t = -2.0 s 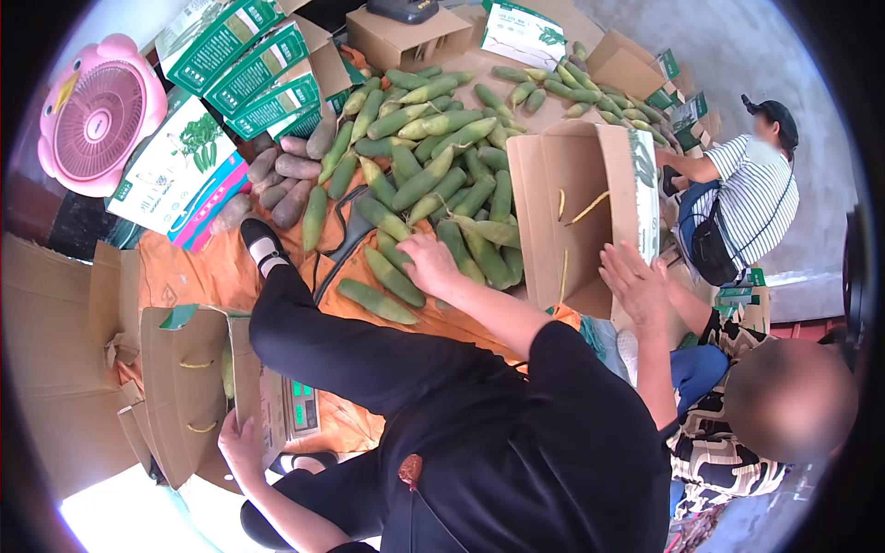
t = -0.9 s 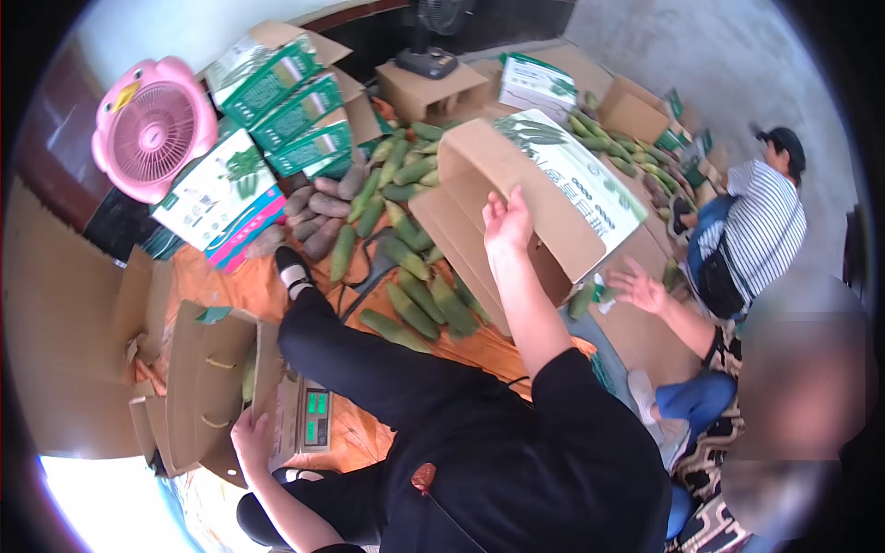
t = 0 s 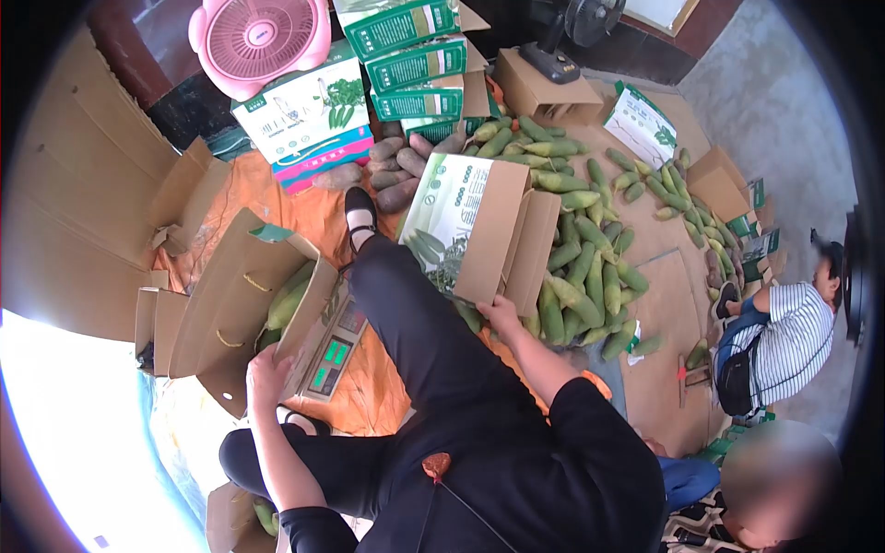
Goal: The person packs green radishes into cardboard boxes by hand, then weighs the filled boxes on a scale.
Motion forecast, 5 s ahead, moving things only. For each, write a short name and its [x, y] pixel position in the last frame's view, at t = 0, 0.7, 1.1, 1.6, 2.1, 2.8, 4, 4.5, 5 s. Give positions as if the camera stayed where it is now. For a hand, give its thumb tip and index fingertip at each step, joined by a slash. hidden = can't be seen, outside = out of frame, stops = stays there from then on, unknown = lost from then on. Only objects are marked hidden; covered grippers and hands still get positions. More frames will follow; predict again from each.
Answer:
cardboard radish box with yellow handles: [260, 310] [254, 309] [256, 309] [263, 308] [262, 307] [263, 313] [256, 320] stops
cardboard radish box with yellow handles: [477, 232] [509, 168] outside outside outside stops
green radish: hidden hidden hidden hidden hidden hidden hidden [395, 166] [261, 331]
left hand: [290, 360]/[283, 344] [293, 358]/[283, 347] [290, 359]/[280, 349] [287, 354]/[281, 357] [286, 356]/[281, 350] [275, 362]/[264, 345] [267, 378]/[257, 367] [264, 389]/[256, 377] [263, 391]/[256, 378]
right hand: [475, 305]/[477, 299] [529, 244]/[532, 229] [587, 31]/[583, 22] outside [462, 74]/[463, 66] [551, 323]/[553, 320] [572, 261]/[575, 263] [431, 134]/[398, 136] [218, 307]/[220, 315]

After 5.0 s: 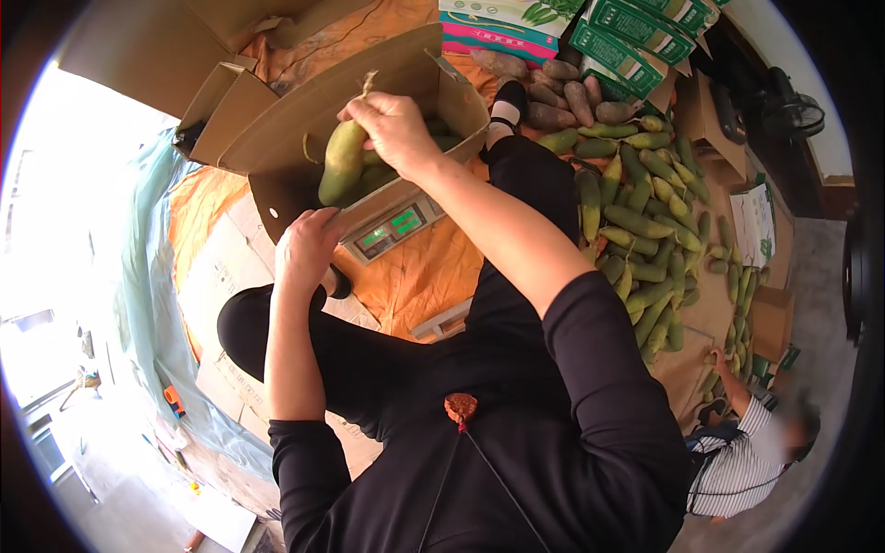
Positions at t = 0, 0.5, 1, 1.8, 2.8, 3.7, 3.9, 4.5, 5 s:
cardboard radish box with yellow handles: [371, 145] [354, 139] [367, 142] [367, 136] [355, 148] [354, 136] [332, 132] [187, 307] [309, 444]
left hand: [336, 231]/[333, 212] [340, 231]/[336, 209] [336, 211]/[330, 193] [331, 207]/[326, 188] [256, 180]/[231, 167] [272, 181]/[273, 198] [246, 175]/[249, 190] [157, 371]/[167, 371] [267, 469]/[271, 468]
right hand: [348, 106]/[340, 117] [401, 111]/[398, 101] [598, 134]/[596, 125] [467, 76]/[480, 44] [450, 94]/[461, 78] [450, 92]/[458, 81] [441, 75]/[444, 63] [199, 254]/[206, 202] [343, 424]/[324, 414]

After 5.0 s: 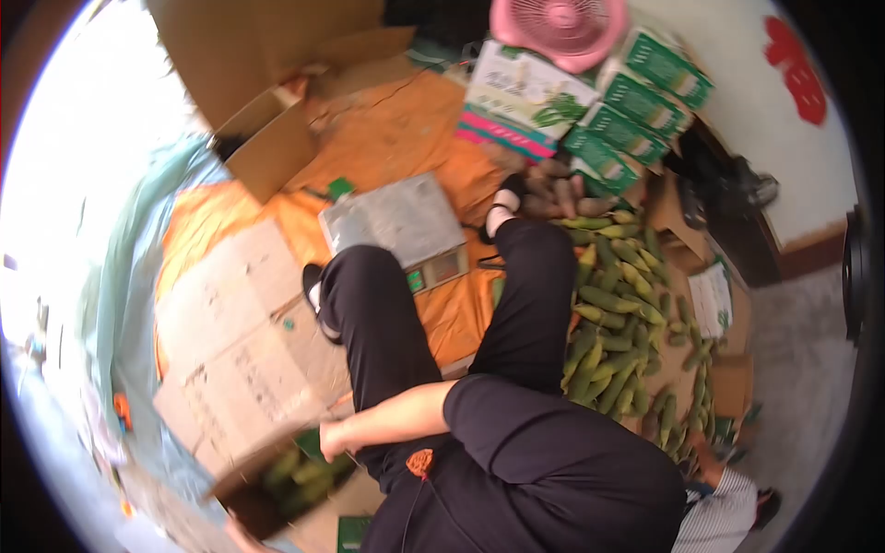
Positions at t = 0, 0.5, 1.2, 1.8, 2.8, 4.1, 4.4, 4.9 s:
cardboard radish box with yellow handles: [668, 66] [668, 66] [668, 66] [666, 64] [686, 106] [423, 125] [387, 180] [384, 188]
left hand: [228, 504]/[230, 505] [185, 444]/[172, 433] [440, 241]/[432, 218] [429, 233]/[422, 221] [432, 233]/[429, 221] [390, 207]/[383, 156] [369, 250]/[379, 213] [390, 239]/[388, 228]
right hand: [331, 463]/[310, 452] [271, 368]/[263, 358] [544, 199]/[533, 165] [698, 111]/[707, 115] [732, 154]/[729, 149] [514, 204]/[517, 201] [486, 216]/[481, 217] [588, 206]/[590, 202]

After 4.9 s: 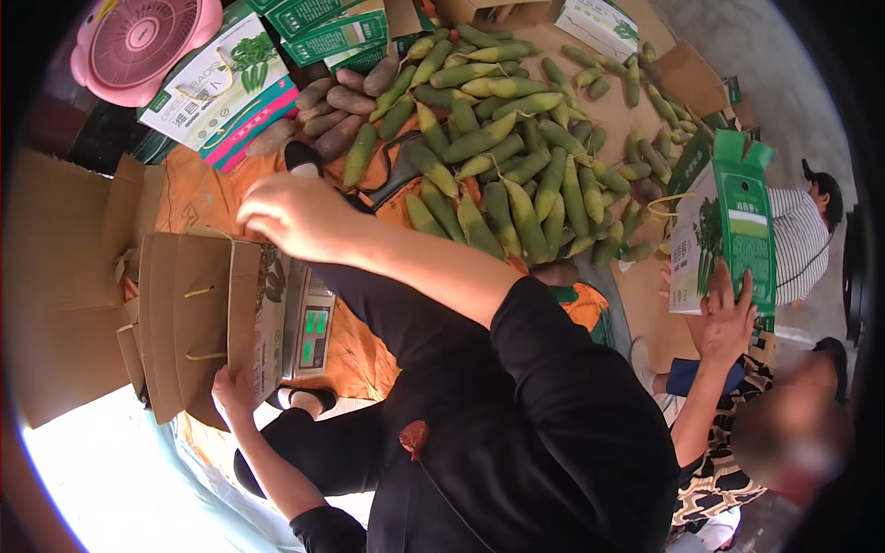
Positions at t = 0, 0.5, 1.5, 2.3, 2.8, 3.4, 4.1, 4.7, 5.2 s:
cardboard radish box with yellow handles: [210, 325] [214, 329] [189, 336] [194, 329] [206, 322] [215, 311] [184, 330] [173, 360] [185, 344]
green radish: [477, 228] [478, 232] [405, 205] [233, 322] hidden hidden hidden [240, 307] hidden
green radish: [431, 169] [431, 169] [431, 169] [431, 169] [431, 169] [431, 169] [428, 164] [196, 214] [218, 283]
left hand: [240, 373]/[232, 366] [241, 372]/[237, 362] [247, 374]/[242, 366] [245, 371]/[241, 362] [245, 369]/[242, 361] [246, 369]/[243, 361] [247, 370]/[242, 362] [249, 375]/[247, 361] [257, 376]/[257, 367]
right hand: [254, 224]/[249, 220] [480, 215]/[486, 209] [437, 231]/[430, 209] [231, 307]/[226, 300] [202, 261]/[189, 248] [454, 197]/[460, 202] [417, 129]/[422, 132] [96, 196]/[106, 202] [212, 396]/[209, 387]

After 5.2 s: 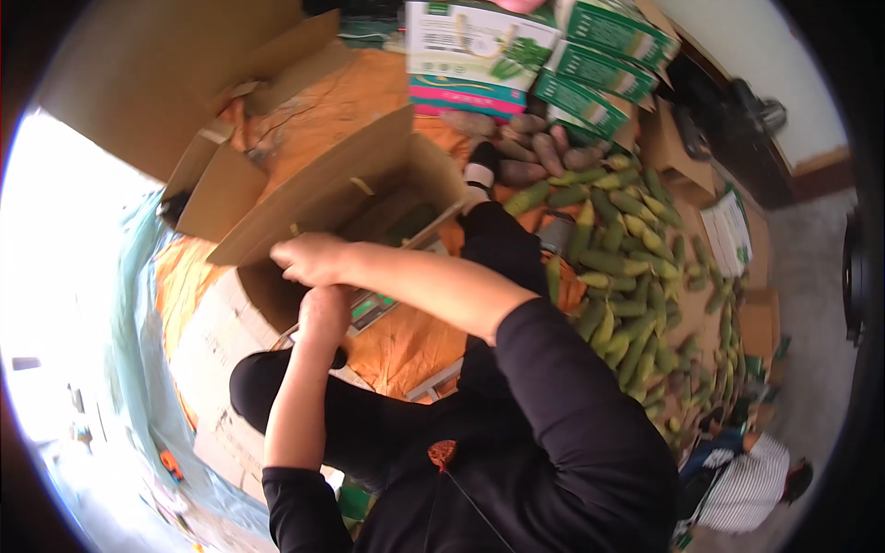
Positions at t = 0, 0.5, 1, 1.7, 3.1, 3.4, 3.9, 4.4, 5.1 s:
green radish: [404, 215] [369, 239] hidden hidden hidden hidden hidden hidden hidden
green radish: [539, 294] [539, 294] [539, 294] [536, 284] [412, 152] [345, 211] [362, 217] stops
green radish: hidden hidden hidden [609, 337] [609, 337] [609, 337] [609, 337] [609, 337] [571, 342]
green radish: [590, 328] [590, 328] [590, 328] [590, 328] [590, 328] [590, 328] [590, 328] [587, 325] [564, 306]
left hand: [340, 299]/[344, 292] [351, 289]/[352, 277] stops
right hand: [285, 279]/[289, 269] [336, 237]/[337, 222] [563, 260]/[564, 260] [522, 294]/[539, 282] [424, 198]/[438, 120] [350, 227]/[338, 210] [518, 213]/[519, 200] [584, 334]/[594, 330] [575, 337]/[583, 331]

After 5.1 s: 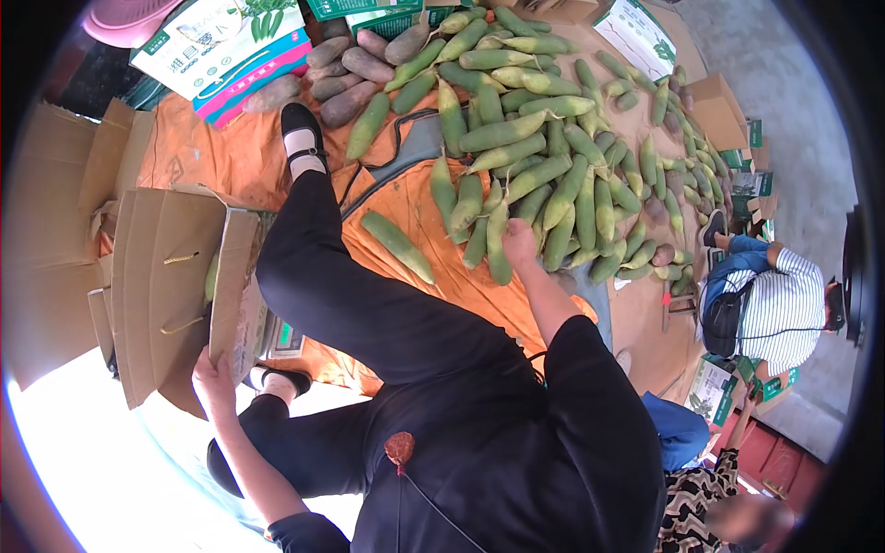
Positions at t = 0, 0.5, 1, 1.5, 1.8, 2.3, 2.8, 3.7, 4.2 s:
cardboard radish box with yellow handles: [194, 293] [192, 294] [181, 299] [178, 304] [174, 321] [176, 321] [188, 292] [177, 302] [177, 312]
green radish: [499, 242] [500, 246] [501, 237] [368, 92] [198, 229] [233, 285] stops
green radish: [467, 202] [467, 202] [467, 202] [467, 202] [467, 202] [467, 202] [467, 202] [430, 193] [160, 248]
left hand: [221, 356]/[218, 347] [222, 358]/[217, 345] [223, 356]/[218, 349] [222, 381]/[219, 374] [224, 381]/[223, 376] [222, 381]/[220, 375] [218, 369]/[215, 371] stops
right hand: [500, 234]/[507, 222] [486, 223]/[509, 212] [494, 237]/[503, 215] [345, 115]/[363, 27] [142, 310]/[110, 258] [166, 295]/[157, 277] [396, 178]/[400, 164] [441, 206]/[444, 211] [194, 246]/[185, 209]

